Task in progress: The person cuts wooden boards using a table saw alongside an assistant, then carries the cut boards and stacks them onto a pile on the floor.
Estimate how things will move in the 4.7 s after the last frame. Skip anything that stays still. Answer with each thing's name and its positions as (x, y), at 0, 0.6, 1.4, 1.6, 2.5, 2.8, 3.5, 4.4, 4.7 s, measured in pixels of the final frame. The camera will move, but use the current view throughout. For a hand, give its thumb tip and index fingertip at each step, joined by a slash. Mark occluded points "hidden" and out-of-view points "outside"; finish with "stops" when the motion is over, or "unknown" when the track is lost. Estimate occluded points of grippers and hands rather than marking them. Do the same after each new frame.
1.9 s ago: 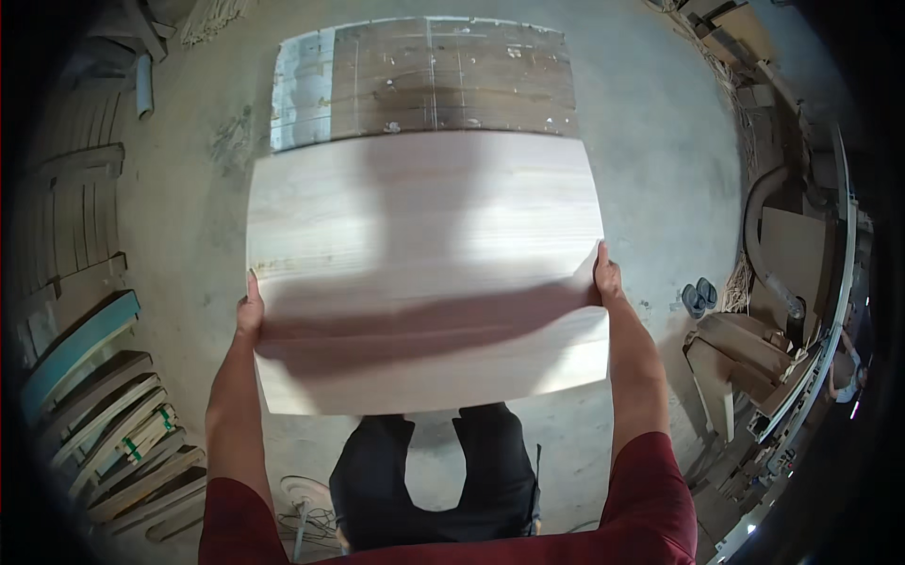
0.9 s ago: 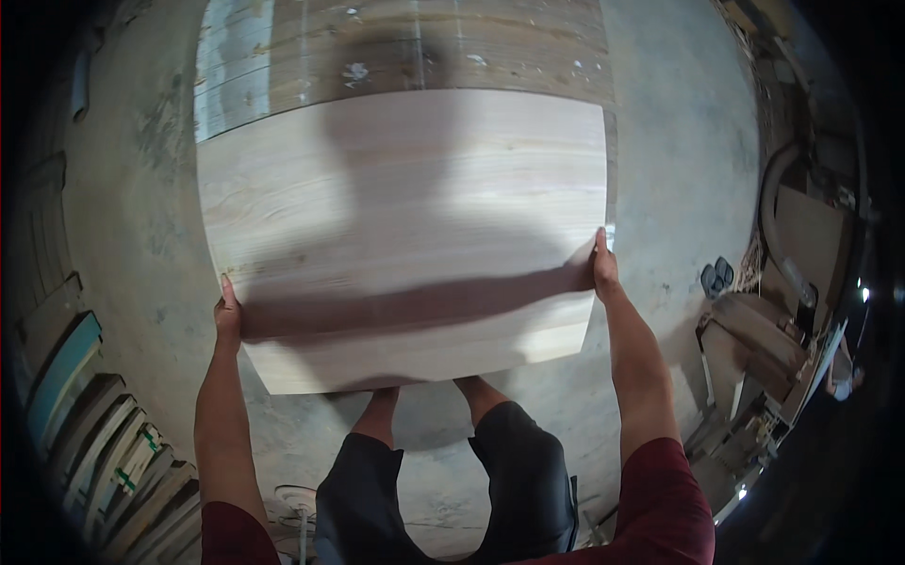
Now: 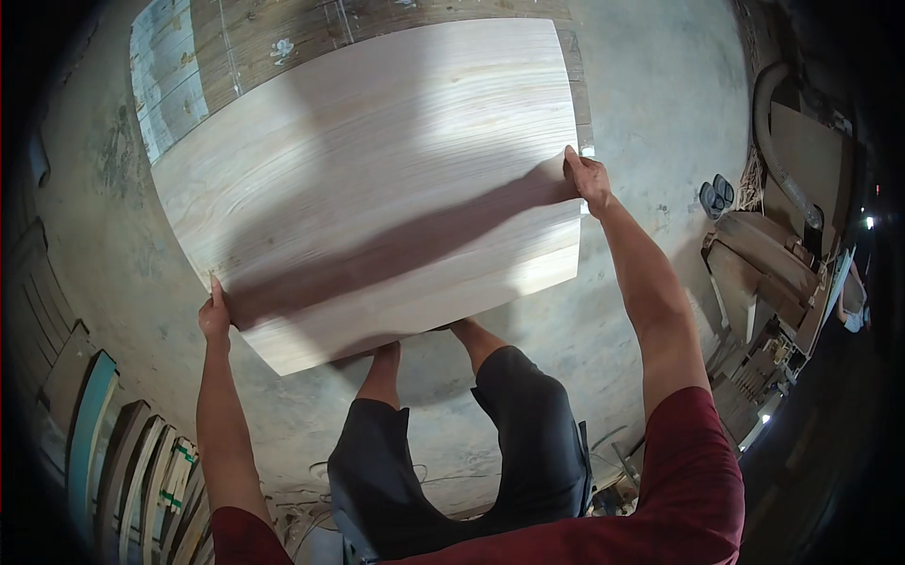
stack of pale wooden boards: (389, 188) (380, 287) (380, 287) (380, 287) hidden hidden hidden hidden hidden
left hand: (209, 281)/(225, 307) (272, 437)/(259, 437) (263, 360)/(256, 383) (365, 411)/(337, 411) unknown
right hand: (560, 149)/(559, 171) (637, 342)/(638, 352) (596, 442)/(589, 445) (685, 442)/(672, 440) (801, 366)/(792, 372) (870, 334)/(863, 324) unknown

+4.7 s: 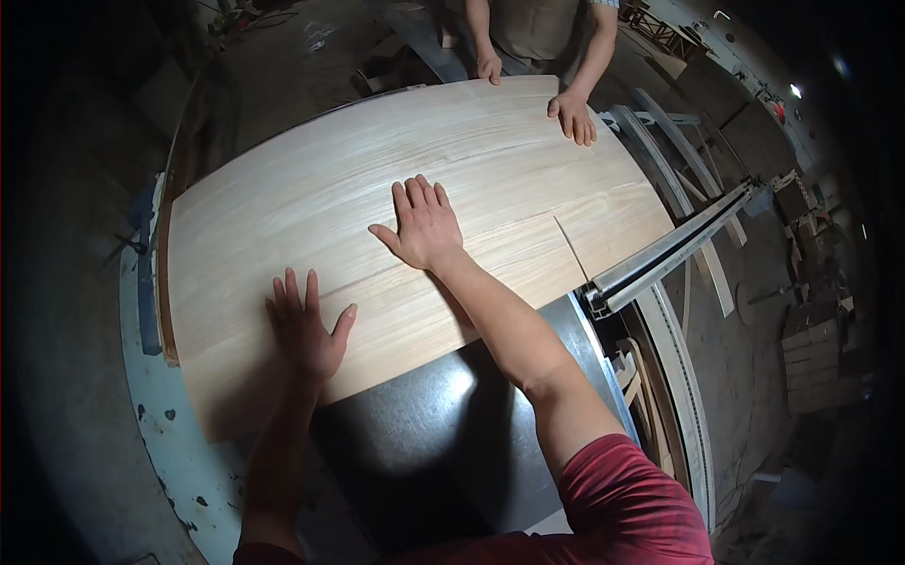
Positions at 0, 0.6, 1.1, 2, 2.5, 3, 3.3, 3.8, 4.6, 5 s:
stack of pale wooden boards: (365, 243) (371, 252) (360, 245) (346, 246) (341, 265) (347, 299) (361, 314) (384, 371) outside outside
left hand: (349, 311)/(312, 274) (336, 161)/(310, 147) (330, 133)/(300, 145) (329, 146)/(301, 161) (328, 156)/(303, 171) (316, 190)/(292, 193) (261, 283)/(236, 269) (228, 495)/(221, 495) outside outside
right hand: (377, 226)/(403, 181) (382, 239)/(409, 191) (380, 240)/(407, 190) (385, 250)/(409, 200) (384, 271)/(408, 219) (378, 326)/(405, 269) (382, 325)/(405, 280) (567, 403)/(595, 377) (665, 490)/(657, 486) (666, 517)/(660, 516)

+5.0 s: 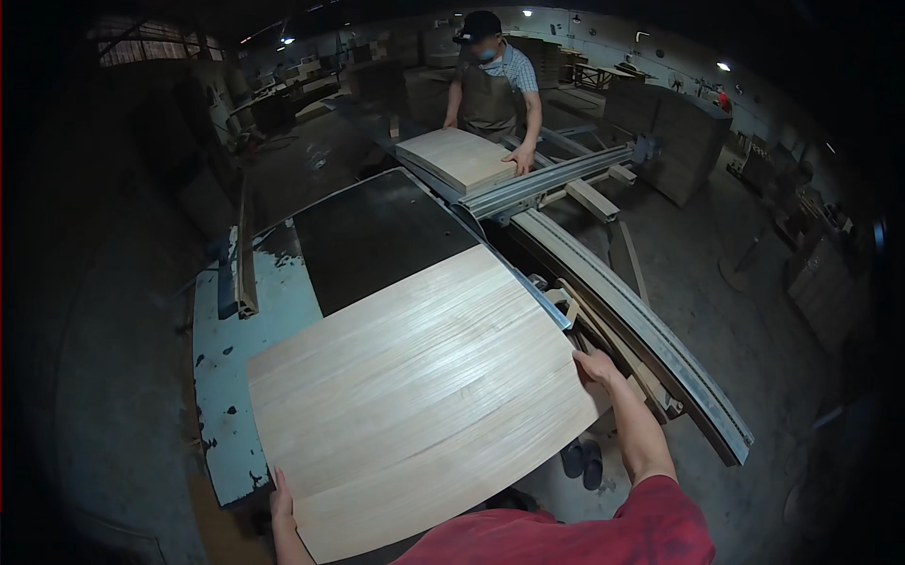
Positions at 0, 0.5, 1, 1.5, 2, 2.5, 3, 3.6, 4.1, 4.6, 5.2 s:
stack of pale wooden boards: (424, 400) (434, 410) (432, 418) (425, 406) (428, 407) (444, 435) (454, 483) (534, 555) outside hidden hidden
left hand: (277, 468)/(288, 484) (294, 477)/(296, 496) (305, 493)/(310, 505) (306, 500)/(314, 510) (306, 499)/(308, 510) (312, 514)/(315, 519) (306, 502)/(305, 511) (367, 503)/(377, 494) outside/(590, 550) outside unknown
right hand: (575, 350)/(584, 366) (567, 333)/(576, 349) (578, 342)/(586, 359) (580, 350)/(572, 361) (572, 324)/(569, 342) (579, 355)/(575, 372) (614, 421)/(606, 436) (661, 564)/outside unknown

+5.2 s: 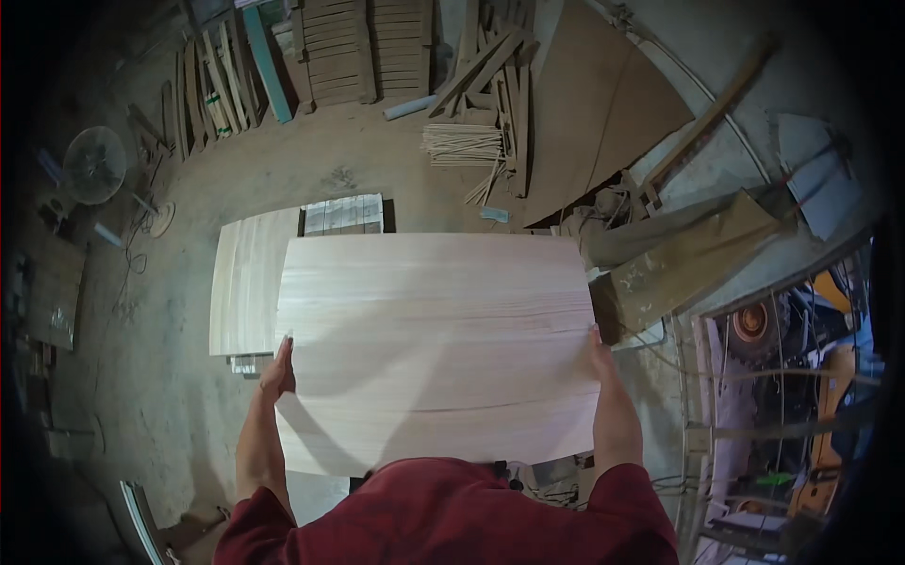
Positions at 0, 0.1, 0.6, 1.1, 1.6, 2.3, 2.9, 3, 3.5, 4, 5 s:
stack of pale wooden boards: (436, 353) (448, 334) (414, 242) (380, 194) (376, 215) (420, 241) (377, 254) (367, 266) (365, 276) stops
left hand: (282, 341)/(289, 338) (295, 317)/(300, 320) (284, 277)/(297, 289) (273, 248)/(291, 260) (317, 302)/(343, 315) (387, 338)/(414, 338) (367, 349)/(395, 357) (364, 356)/(390, 367) (375, 362)/(399, 367) (371, 363)/(390, 372) (412, 342)/(427, 347)
right hand: (591, 324)/(593, 348) (598, 317)/(598, 339) (554, 195)/(562, 220) (478, 117)/(494, 133) (393, 122)/(403, 124) (418, 165)/(435, 160) (363, 178)/(377, 171) (356, 188)/(374, 184) (365, 192)/(382, 192) (364, 195)/(379, 194) (403, 196)/(405, 189)

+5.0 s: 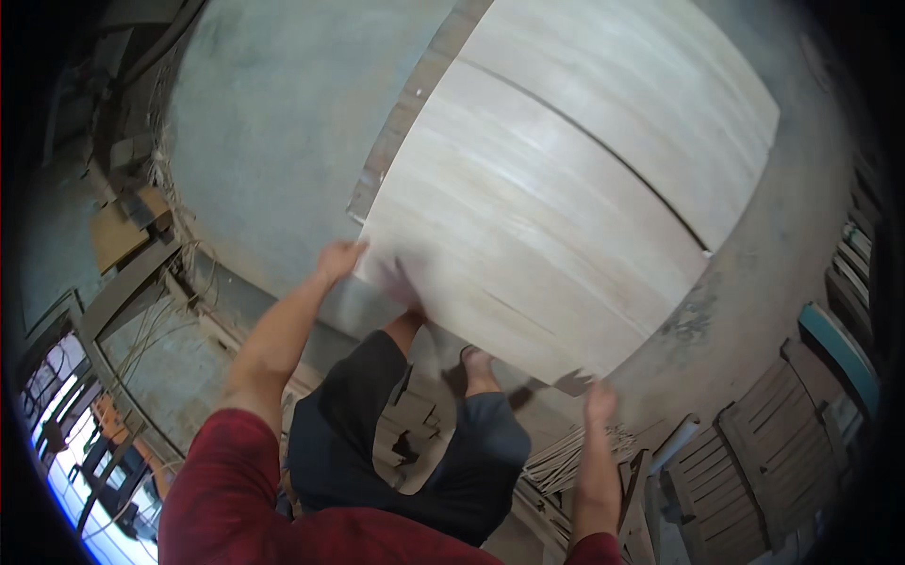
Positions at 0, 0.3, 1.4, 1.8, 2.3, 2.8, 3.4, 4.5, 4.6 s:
stack of pale wooden boards: (526, 233) (536, 249) stops
left hand: (365, 242)/(356, 252) (349, 311)/(344, 315) (388, 384)/(386, 387) (464, 396)/(454, 403) (479, 441)/(467, 443) (593, 452)/(575, 453) (779, 307)/(764, 318) (804, 139)/(788, 117) (800, 122)/(782, 94)
right hand: (594, 379)/(602, 383) (555, 433)/(563, 435) (612, 477)/(604, 481) (543, 493)/(536, 492) (647, 476)/(638, 477) (680, 479)/(670, 479) (772, 428)/(765, 428) unknown

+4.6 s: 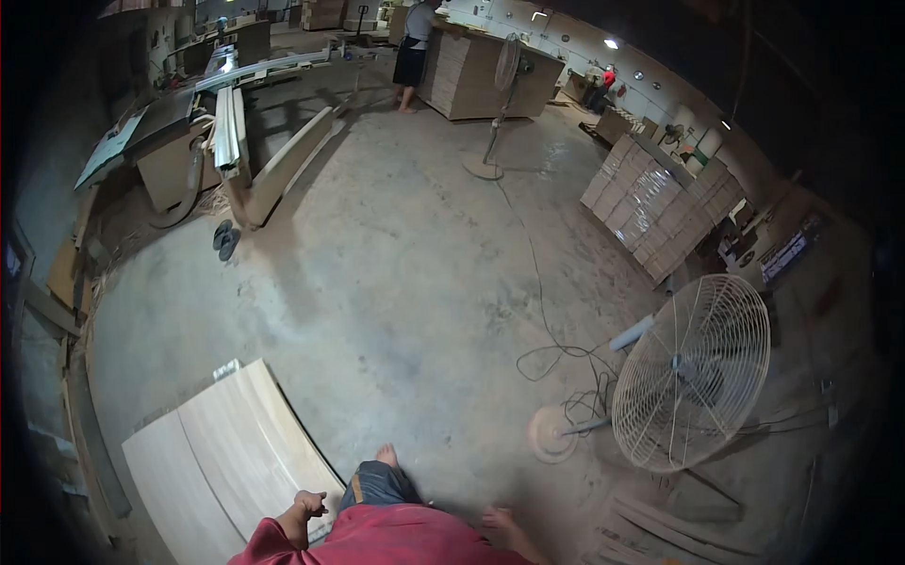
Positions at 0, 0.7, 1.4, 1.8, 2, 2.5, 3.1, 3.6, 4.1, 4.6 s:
left hand: (328, 510)/(330, 492) (328, 340)/(325, 356) (335, 207)/(336, 215) (358, 153)/(357, 159) (360, 158)/(356, 164) (368, 121)/(365, 126) (401, 60)/(401, 64) (400, 43)/(400, 47) (399, 36)/(400, 42) (408, 32)/(410, 34)
right hand: (488, 507)/(484, 512) (476, 295)/(475, 303) (460, 211)/(460, 217) (450, 185)/(449, 187) (440, 143)/(440, 148) (437, 137)/(436, 139) (433, 104)/(431, 109) (429, 74)/(427, 76) (426, 46)/(423, 49) (427, 35)/(424, 37)

